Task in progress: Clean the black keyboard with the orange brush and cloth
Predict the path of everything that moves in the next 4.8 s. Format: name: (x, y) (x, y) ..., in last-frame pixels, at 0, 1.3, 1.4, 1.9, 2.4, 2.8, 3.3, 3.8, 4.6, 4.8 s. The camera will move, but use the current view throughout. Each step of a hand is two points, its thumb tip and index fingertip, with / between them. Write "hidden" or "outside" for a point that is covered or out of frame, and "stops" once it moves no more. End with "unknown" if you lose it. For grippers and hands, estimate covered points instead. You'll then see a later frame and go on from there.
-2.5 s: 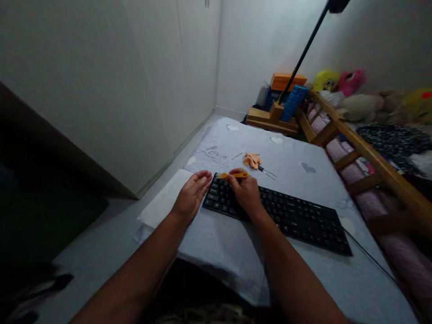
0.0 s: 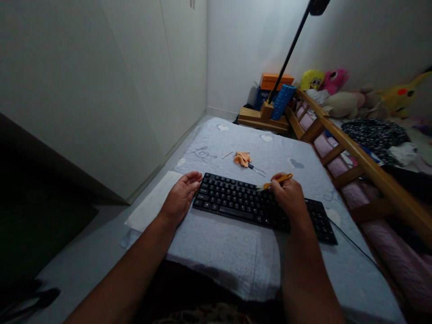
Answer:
small orange brush: (275, 182) (298, 184) (305, 183) (307, 186) (313, 186) (312, 189) (319, 192) (299, 188) stops
right hand: (273, 181)/(270, 184) (296, 181)/(292, 185) (301, 180)/(296, 183) (304, 181)/(299, 185) (307, 182)/(304, 189) (308, 186)/(304, 191) (314, 188)/(310, 191) (295, 184)/(292, 187) (299, 187)/(292, 189) (296, 188)/(290, 189)

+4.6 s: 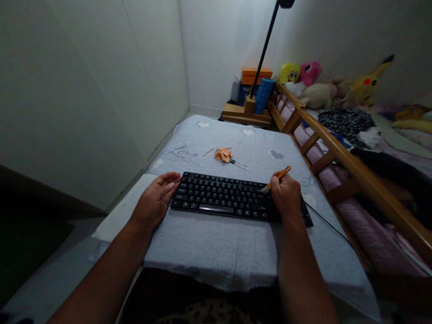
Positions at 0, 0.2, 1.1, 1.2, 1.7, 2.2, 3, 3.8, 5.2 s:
small orange brush: (276, 179) (274, 180) (275, 180) (281, 180) (275, 180) (271, 180) (264, 179) (265, 180) (248, 178)

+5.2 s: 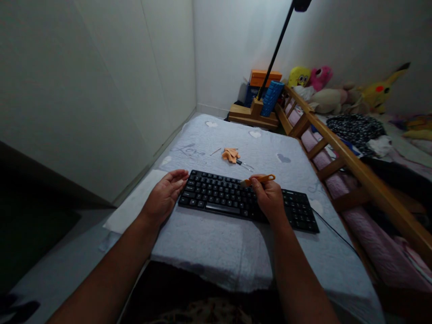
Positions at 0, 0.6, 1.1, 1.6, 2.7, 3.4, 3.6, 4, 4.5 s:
small orange brush: (257, 180) (250, 178) (236, 176) (233, 179) (222, 176) (209, 180) (215, 181) (205, 178) (202, 179)
right hand: (253, 180)/(248, 182) (246, 178)/(242, 181) (231, 176)/(229, 182) (230, 177)/(227, 180) (219, 178)/(216, 178) (209, 184)/(202, 182) (215, 184)/(208, 183) (203, 181)/(199, 179) (200, 182)/(195, 176)

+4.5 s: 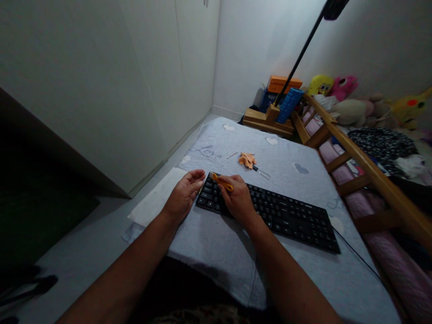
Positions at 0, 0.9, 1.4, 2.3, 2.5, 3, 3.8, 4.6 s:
small orange brush: (222, 182) (217, 175) (211, 178) (206, 190) (219, 173) (227, 171) stops
left hand: (204, 181)/(202, 174) (191, 173)/(196, 172) (190, 173)/(195, 172) (191, 173)/(196, 171) (191, 173)/(196, 172) (192, 173)/(197, 172) (195, 176)/(197, 171) (197, 176)/(198, 172)
right hand: (220, 185)/(215, 179) (212, 176)/(211, 177) (209, 176)/(207, 179) (205, 186)/(203, 193) (217, 173)/(211, 177) (224, 170)/(220, 173) stops

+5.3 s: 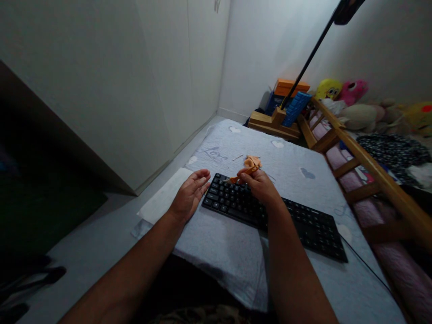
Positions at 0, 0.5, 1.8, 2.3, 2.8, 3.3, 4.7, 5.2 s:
small orange brush: (243, 175) (259, 178) (267, 183) (277, 186) (279, 190) (279, 189) (240, 186) (241, 187)
right hand: (241, 173)/(237, 176) (256, 178)/(252, 181) (267, 179)/(262, 183) (274, 181)/(271, 188) (279, 187)/(275, 190) (280, 186)/(275, 189) (240, 187)/(235, 185) (240, 188)/(236, 187)

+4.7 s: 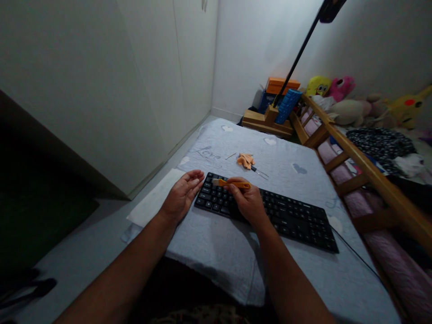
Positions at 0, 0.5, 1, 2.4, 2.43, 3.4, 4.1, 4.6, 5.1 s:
small orange brush: (231, 184) (232, 185) (226, 184) (239, 183) (242, 183) (250, 184) (260, 183) (256, 187) (255, 189)
right hand: (230, 185)/(226, 183) (231, 186)/(227, 185) (226, 184)/(222, 184) (239, 182)/(236, 185) (241, 182)/(238, 185) (250, 181)/(246, 185) (258, 180)/(253, 184) (256, 185)/(252, 190) (255, 188)/(252, 190)

